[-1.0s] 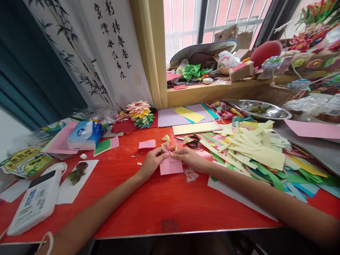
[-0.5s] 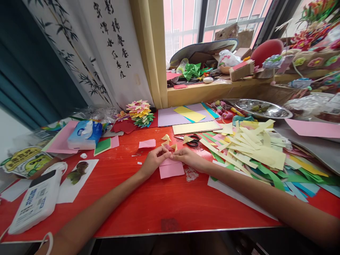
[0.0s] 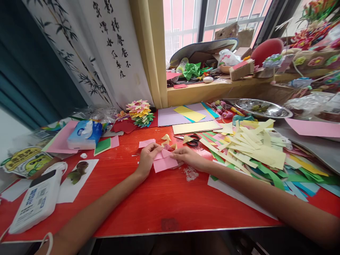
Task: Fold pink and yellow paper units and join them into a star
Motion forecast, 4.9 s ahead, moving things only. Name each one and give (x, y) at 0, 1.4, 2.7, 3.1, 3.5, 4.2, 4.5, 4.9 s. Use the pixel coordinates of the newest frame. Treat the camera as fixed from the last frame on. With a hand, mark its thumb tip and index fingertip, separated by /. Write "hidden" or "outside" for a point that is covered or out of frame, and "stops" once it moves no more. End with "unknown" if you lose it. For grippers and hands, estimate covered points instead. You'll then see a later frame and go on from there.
pink origami paper: (165, 160) (173, 157) (173, 160) (171, 164) (168, 146) (173, 146) (171, 150) (172, 152)
left hand: (162, 146)/(161, 151) (170, 152)/(166, 158) (170, 152)/(168, 155) (169, 152)/(168, 155) (159, 144)/(158, 148) (170, 153)/(168, 157) (169, 151)/(165, 155) (168, 150)/(167, 153)
right hand: (170, 155)/(174, 161) (175, 149)/(170, 149) (173, 152)/(169, 155) (171, 157)/(172, 161) (174, 147)/(172, 154) (172, 151)/(172, 156) (173, 151)/(172, 156) (176, 148)/(175, 153)

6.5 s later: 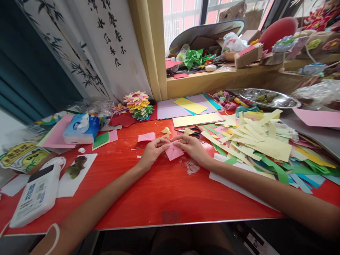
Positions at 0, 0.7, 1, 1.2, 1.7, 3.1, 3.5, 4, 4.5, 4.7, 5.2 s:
pink origami paper: (174, 150) (171, 150) (172, 153) (172, 154) (172, 154) (171, 146) (171, 145) (168, 142) (169, 147) (171, 147) (167, 151)
left hand: (170, 145)/(171, 144) (168, 143)/(171, 140) (171, 147)/(175, 141) (173, 148)/(177, 143) (171, 147)/(176, 143) (168, 143)/(169, 143) (167, 143)/(169, 141) (163, 140)/(165, 138) (167, 141)/(171, 138) (170, 145)/(172, 138) (167, 144)/(172, 145)
right hand: (175, 142)/(172, 142) (175, 142)/(174, 145) (175, 143)/(176, 148) (174, 144)/(176, 150) (174, 144)/(175, 149) (174, 142)/(172, 142) (178, 141)/(173, 140) (179, 143)/(173, 144) (173, 147)/(171, 146) (172, 148)/(173, 150) (172, 148)/(173, 151)

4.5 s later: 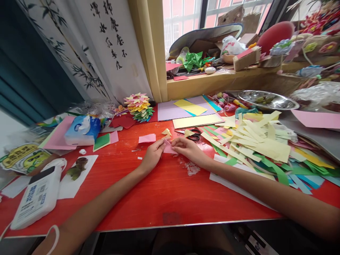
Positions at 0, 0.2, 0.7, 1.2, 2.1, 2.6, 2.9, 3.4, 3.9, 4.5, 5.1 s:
left hand: (167, 143)/(171, 139) (170, 146)/(172, 139) (168, 146)/(172, 146) (171, 147)/(169, 149) (171, 147)/(170, 151) (171, 148)/(172, 147) (170, 147)/(169, 149) (169, 146)/(168, 144) stops
right hand: (174, 149)/(172, 147) (173, 149)/(173, 151) (172, 149)/(173, 152) (172, 149)/(175, 154) (174, 146)/(174, 151) (174, 143)/(175, 146) (176, 142)/(177, 145) (176, 143)/(176, 140) (176, 142)/(177, 140) (177, 142)/(177, 140) (175, 142)/(176, 142)

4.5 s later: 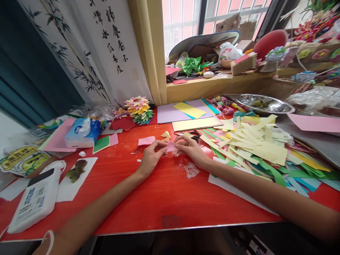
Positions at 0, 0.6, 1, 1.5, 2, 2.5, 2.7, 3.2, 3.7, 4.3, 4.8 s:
left hand: (168, 148)/(168, 146) (168, 148)/(168, 147) (169, 149)/(170, 148) (171, 149)/(170, 149) (171, 151)/(168, 151) (172, 152)/(170, 148) (173, 153)/(170, 147) (173, 153)/(172, 147) (172, 150)/(168, 152) (172, 151)/(171, 141) (170, 152)/(172, 150)
right hand: (176, 145)/(176, 142) (175, 144)/(175, 145) (175, 146)/(174, 146) (174, 148)/(174, 148) (174, 150)/(175, 150) (174, 148)/(172, 144) (174, 149)/(172, 144) (173, 150)/(173, 152) (172, 150)/(174, 155) (173, 149)/(174, 156) (173, 149)/(169, 149)

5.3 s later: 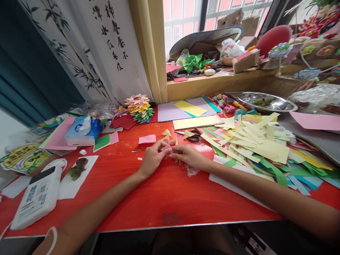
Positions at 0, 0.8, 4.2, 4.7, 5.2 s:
pink origami paper: (167, 149) (169, 146) hidden (158, 161) (158, 161)
large light blue paper sheets: hidden hidden (181, 150) (170, 87) (187, 71)
left hand: (171, 149)/(169, 150) (170, 147)/(172, 149) (146, 132)/(138, 129) (132, 98)/(116, 90) (151, 97)/(147, 93)
right hand: (170, 155)/(169, 158) (173, 148)/(175, 157) (187, 134)/(180, 135) (213, 97)/(209, 94) (223, 80)/(227, 69)

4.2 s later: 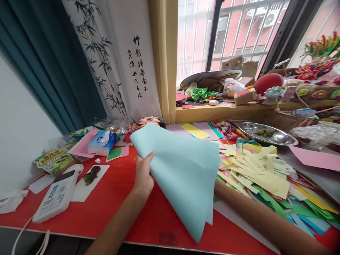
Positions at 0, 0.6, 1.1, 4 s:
large light blue paper sheets: (182, 170) (177, 119) (191, 106) (210, 117)
yellow and blue paper strips: (195, 131) (195, 131) (195, 131) (185, 106)
left hand: (155, 151)/(148, 147) (148, 124)/(138, 117) (162, 122)/(159, 119) (181, 102)/(180, 101)
right hand: (188, 156)/(183, 156) (211, 129)/(208, 126) (220, 115)/(223, 108) (234, 119)/(235, 119)

